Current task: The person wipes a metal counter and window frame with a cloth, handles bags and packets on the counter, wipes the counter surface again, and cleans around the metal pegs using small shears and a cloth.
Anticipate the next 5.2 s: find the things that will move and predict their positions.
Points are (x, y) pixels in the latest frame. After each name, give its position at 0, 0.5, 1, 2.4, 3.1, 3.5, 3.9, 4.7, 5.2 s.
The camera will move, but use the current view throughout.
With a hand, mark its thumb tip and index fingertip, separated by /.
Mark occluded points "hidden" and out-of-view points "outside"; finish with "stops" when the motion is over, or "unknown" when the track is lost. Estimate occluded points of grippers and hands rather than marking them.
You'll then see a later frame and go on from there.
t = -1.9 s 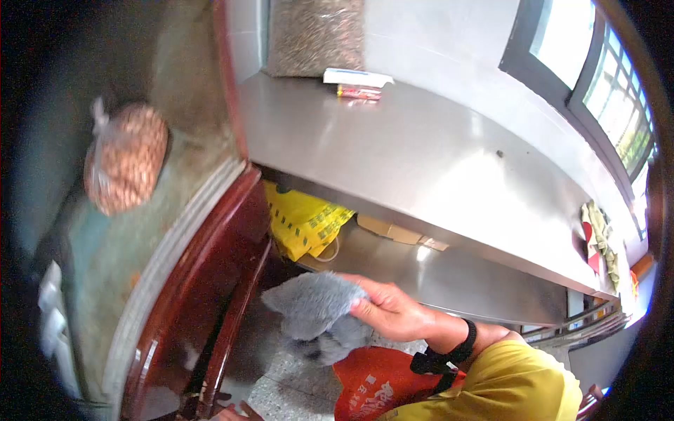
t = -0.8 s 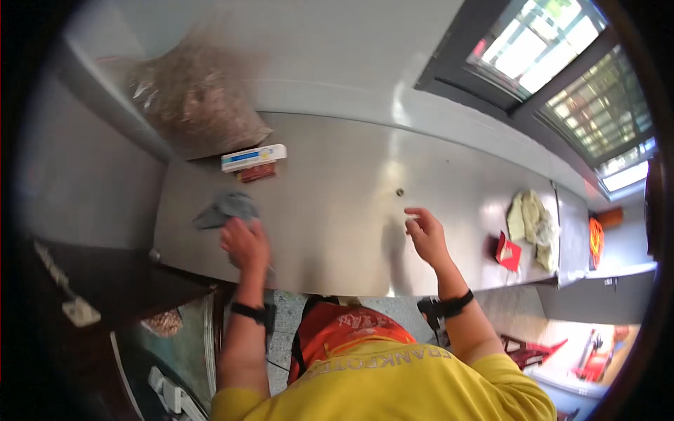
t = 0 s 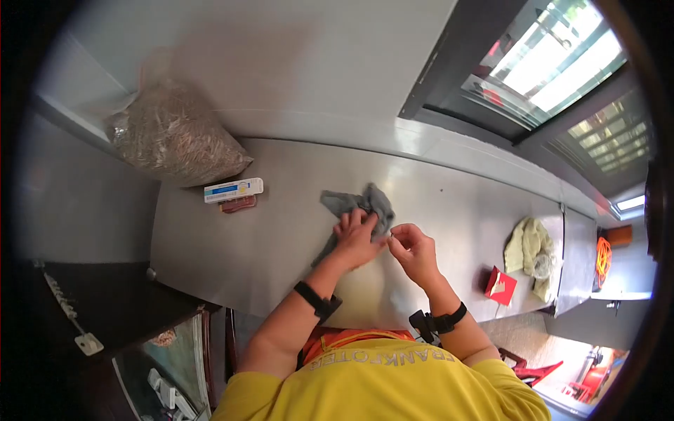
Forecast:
grey cleaning cloth: (363, 208) (362, 220) (362, 220) (340, 183) (326, 222) (487, 186) (377, 152) (406, 138) (350, 138)
left hand: (382, 241)/(375, 222) (295, 283)/(299, 285) (176, 322)/(176, 318) (283, 277)/(282, 271) (285, 277)/(284, 275) (285, 276)/(282, 275) (281, 277)/(279, 275) (285, 278)/(281, 275) (287, 277)/(285, 276)
right hand: (388, 239)/(392, 234) (308, 292)/(300, 280) (304, 313)/(298, 311) (346, 181)/(351, 165) (339, 244)/(332, 229) (500, 192)/(503, 192) (367, 145)/(368, 151) (412, 124)/(410, 134) (362, 127)/(356, 136)

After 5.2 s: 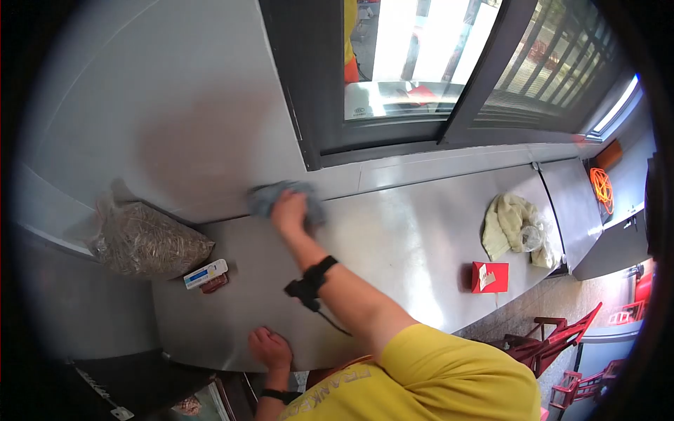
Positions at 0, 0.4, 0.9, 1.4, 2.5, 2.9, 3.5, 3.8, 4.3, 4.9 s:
grey cleaning cloth: (284, 200) (401, 130) (378, 132) (362, 114) (296, 20) hidden (487, 146) (505, 134) (509, 131) (519, 135)
left hand: (270, 335)/(269, 335) (271, 335)/(268, 334) (270, 336)/(269, 336) (269, 334)/(266, 334) (272, 335)/(268, 331) (271, 335)/(268, 334) (280, 325)/(277, 322) (387, 274)/(390, 254) (436, 163)/(450, 138) (431, 168)/(449, 138)
right hand: (285, 189)/(286, 198) (400, 126)/(407, 130) (372, 144)/(382, 138) (359, 130)/(360, 111) (298, 69)/(299, 35) unknown

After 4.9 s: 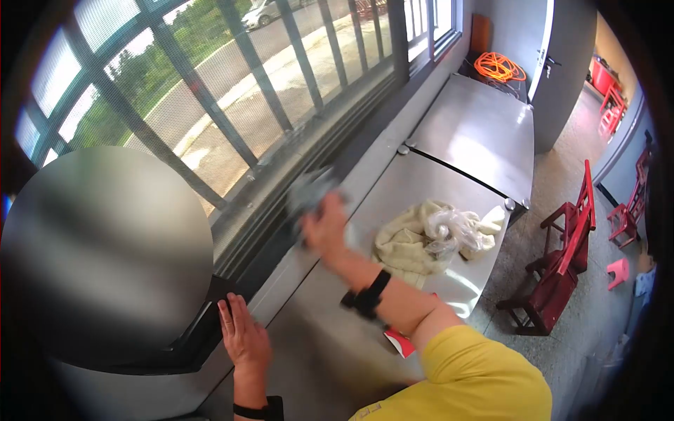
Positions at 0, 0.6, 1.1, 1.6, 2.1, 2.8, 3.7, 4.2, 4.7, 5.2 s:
grey cleaning cloth: (313, 200) (398, 95) (355, 172) (366, 164) (274, 295) (306, 294) outside (316, 406) (320, 382) outside
left hand: (251, 326)/(238, 297) (239, 326)/(231, 301) (251, 318)/(241, 297) (251, 312)/(247, 287) (242, 341)/(243, 318) outside outside outside outside outside
right hand: (309, 213)/(316, 199) (401, 83)/(407, 84) (352, 164)/(352, 173) (363, 150)/(361, 165) (273, 306)/(267, 288) (299, 311)/(304, 310) outside (328, 419)/(311, 416) (322, 394)/(308, 385) outside

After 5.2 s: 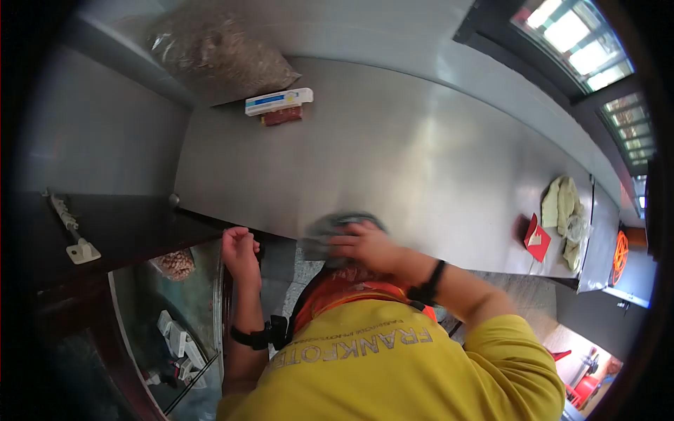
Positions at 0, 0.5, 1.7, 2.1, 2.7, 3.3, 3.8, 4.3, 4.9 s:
grey cleaning cloth: (339, 235) (328, 220) (504, 247) stops
red paper packet: (536, 239) (536, 239) (541, 240) (525, 202) (548, 198) stops
clear plastic bag of nails: (576, 227) (576, 227) (576, 227) (576, 222) (583, 235) (589, 235) (590, 232) (584, 226) (580, 219)
left hand: (249, 234)/(244, 230) (279, 236)/(277, 231) (538, 244)/(547, 221) (531, 204)/(530, 175) (591, 235)/(589, 219) (576, 215)/(575, 213) (576, 213)/(575, 224) (568, 208)/(570, 226) (558, 205)/(565, 223)
right hand: (352, 257)/(332, 254) (337, 244)/(325, 228) (572, 263)/(573, 255) (581, 228)/(587, 222) (593, 239)/(589, 230) (616, 252)/(616, 246) (618, 247)/(618, 240) (610, 234)/(608, 230) (609, 230)/(607, 225)

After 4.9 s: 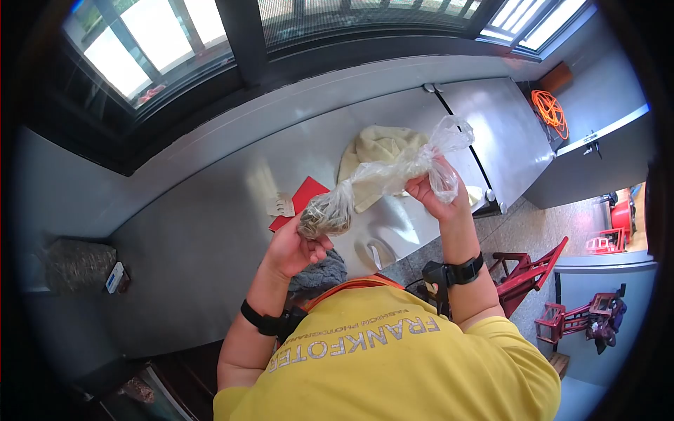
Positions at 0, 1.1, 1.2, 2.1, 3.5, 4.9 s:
red paper packet: (299, 202) (299, 202) (299, 202) (299, 202) (277, 216) (254, 237)
clear plastic bag of nails: (372, 184) (371, 185) (371, 185) (216, 240) (185, 237) (208, 236)
left hand: (302, 211)/(328, 220) (299, 213)/(323, 225) (301, 216)/(324, 223) (219, 237)/(211, 220) (172, 250)/(158, 248) (238, 249)/(250, 229)
right hand: (441, 151)/(428, 149) (435, 152)/(424, 146) (436, 152)/(423, 146) (319, 184)/(305, 166) (298, 217)/(277, 211) (286, 263)/(274, 251)

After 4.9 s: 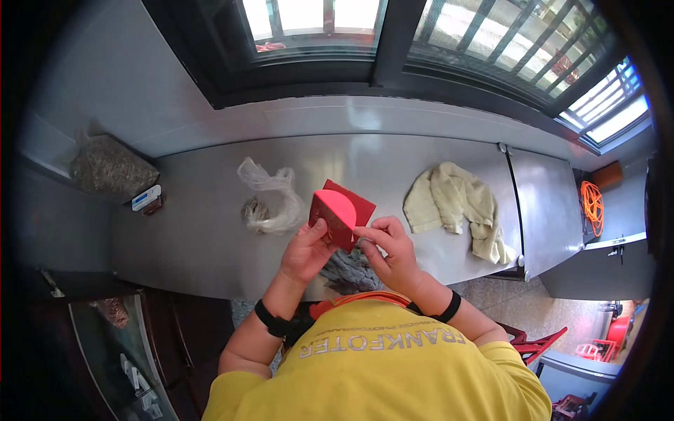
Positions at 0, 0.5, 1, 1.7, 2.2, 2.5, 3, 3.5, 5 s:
red paper packet: (339, 214) (342, 221) (363, 234) (401, 269) (407, 251) (373, 249) (363, 234) (371, 228) hidden
pale yellow towel: (457, 204) (457, 204) (457, 204) (457, 204) (457, 204) (457, 204) (457, 204) (457, 204) (318, 214)
left hand: (317, 219)/(333, 207) (328, 220)/(340, 208) (352, 232)/(351, 230) (406, 270)/(407, 248) (408, 245)/(404, 240) (373, 236)/(371, 236) (303, 229)/(291, 206) (161, 221)/(156, 207) (335, 261)/(318, 203)
right hand: (360, 248)/(358, 232) (358, 258)/(357, 243) (376, 233)/(363, 232) (394, 259)/(385, 270) (409, 259)/(398, 259) (375, 262)/(378, 263) (373, 238)/(372, 242) (382, 230)/(380, 235) (360, 259)/(351, 244)

